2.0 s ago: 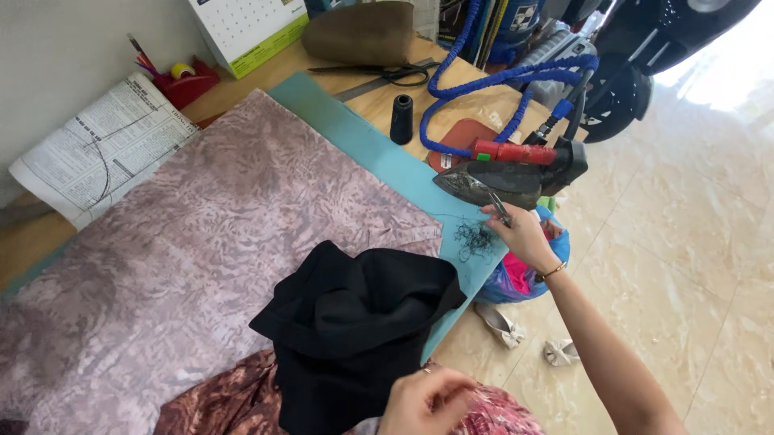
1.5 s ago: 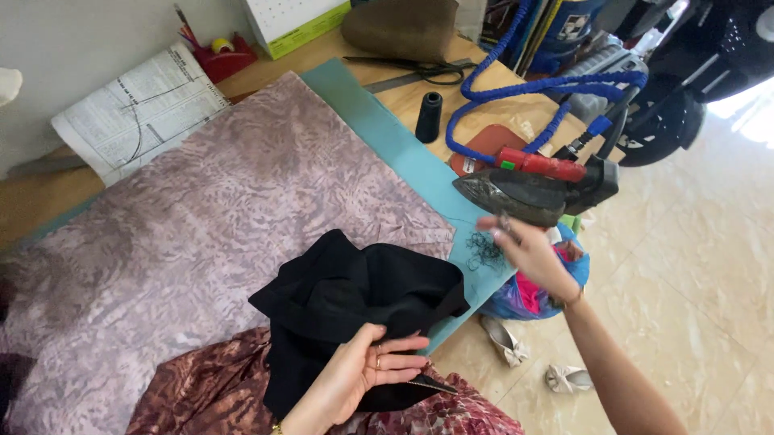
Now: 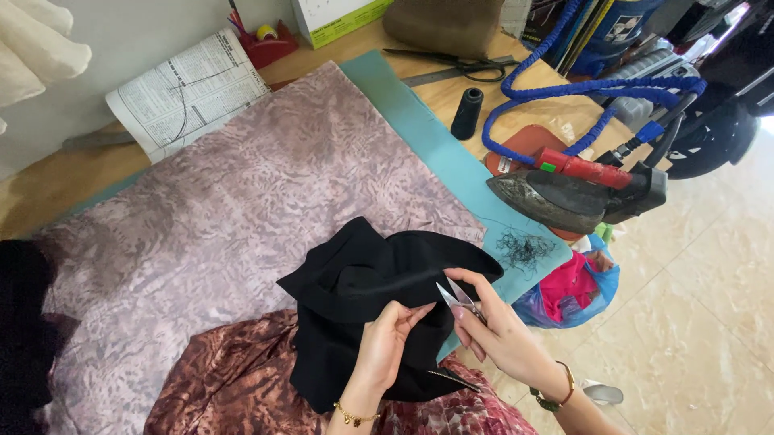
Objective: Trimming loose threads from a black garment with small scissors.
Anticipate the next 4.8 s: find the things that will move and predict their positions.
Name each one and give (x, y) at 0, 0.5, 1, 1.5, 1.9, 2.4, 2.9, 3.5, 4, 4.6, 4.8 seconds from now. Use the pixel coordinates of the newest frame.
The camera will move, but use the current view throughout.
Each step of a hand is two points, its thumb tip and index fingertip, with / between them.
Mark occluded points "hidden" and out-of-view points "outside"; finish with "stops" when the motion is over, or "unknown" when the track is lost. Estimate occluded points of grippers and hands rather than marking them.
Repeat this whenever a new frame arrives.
small metal thread scissors: (464, 302) (492, 303) (479, 295) (463, 334) (530, 229) (544, 219) (473, 310) (473, 293) (469, 312) (491, 290) (467, 303)
left hand: (406, 308)/(422, 308) (404, 308)/(423, 309) (410, 310)/(430, 310) (430, 306)/(442, 314) (408, 315)/(408, 301) (453, 329)/(466, 298) (422, 288)/(434, 263) (426, 290)/(435, 262) stops
right hand: (456, 311)/(448, 275) (472, 301)/(473, 279) (457, 287)/(464, 281) (454, 332)/(449, 327) (513, 239)/(519, 232) (532, 232)/(534, 215) (466, 316)/(460, 323) (467, 310)/(458, 318) (463, 319)/(458, 322) (481, 292)/(470, 282) (449, 310)/(451, 286)

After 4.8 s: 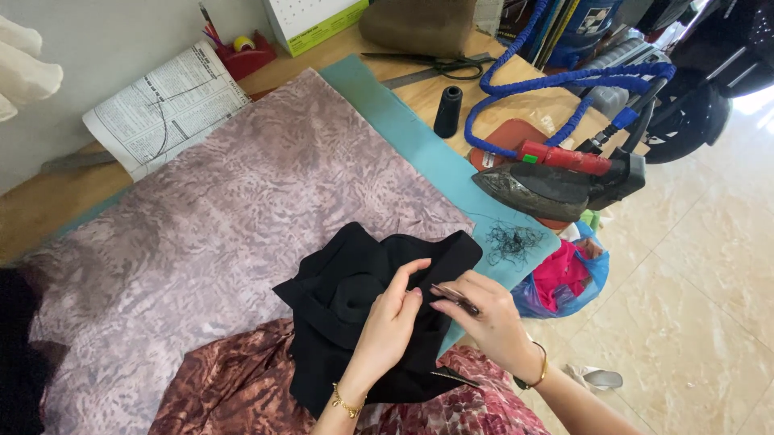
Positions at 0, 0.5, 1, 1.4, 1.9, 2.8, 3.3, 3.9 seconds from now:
small metal thread scissors: (457, 298) (452, 320) (524, 223) (518, 239) (492, 297) (490, 303) (480, 293) (457, 308)
left hand: (418, 291)/(426, 262) (417, 299)/(426, 274) (445, 336)/(434, 301) (413, 316)/(418, 303) (385, 354)/(384, 349) (419, 356)/(431, 352) (385, 299)/(402, 308) (397, 307)/(416, 305)
right hand: (440, 307)/(440, 283) (450, 318)/(446, 311) (516, 230)/(514, 224) (501, 244)/(495, 229) (461, 316)/(465, 283) (484, 294)/(486, 293) (465, 298)/(473, 291) (448, 310)/(438, 294)

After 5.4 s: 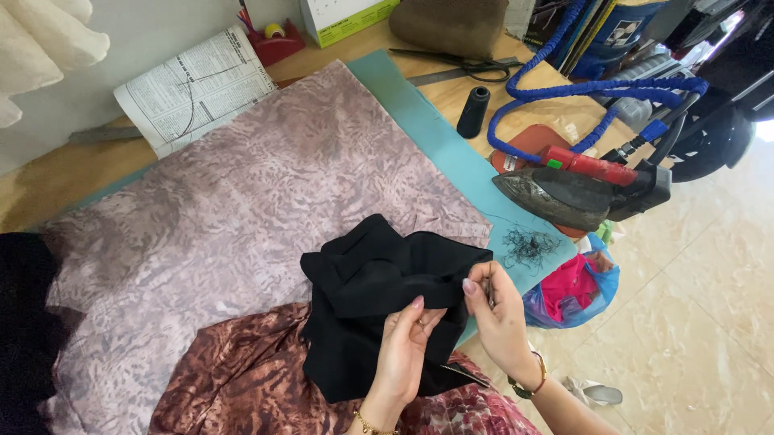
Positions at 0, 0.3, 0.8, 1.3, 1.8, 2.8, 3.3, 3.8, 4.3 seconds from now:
small metal thread scissors: (490, 292) (478, 334) (523, 257) (469, 325) (502, 287) (467, 313) (483, 303) (495, 285) (534, 220)
left hand: (417, 299)/(435, 310) (433, 307)/(440, 311) (393, 302)/(397, 288) (403, 299)/(412, 291) (445, 305)/(445, 289) (422, 279)/(420, 270) (418, 279)/(420, 270) (420, 280)/(423, 272) (409, 288)/(411, 280)
right hand: (466, 283)/(468, 284) (455, 319)/(461, 317) (502, 256)/(504, 252) (445, 323)/(448, 295) (472, 290)/(467, 266) (454, 350)/(442, 259) (451, 308)/(450, 282) (475, 282)/(475, 281) (524, 222)/(526, 216)

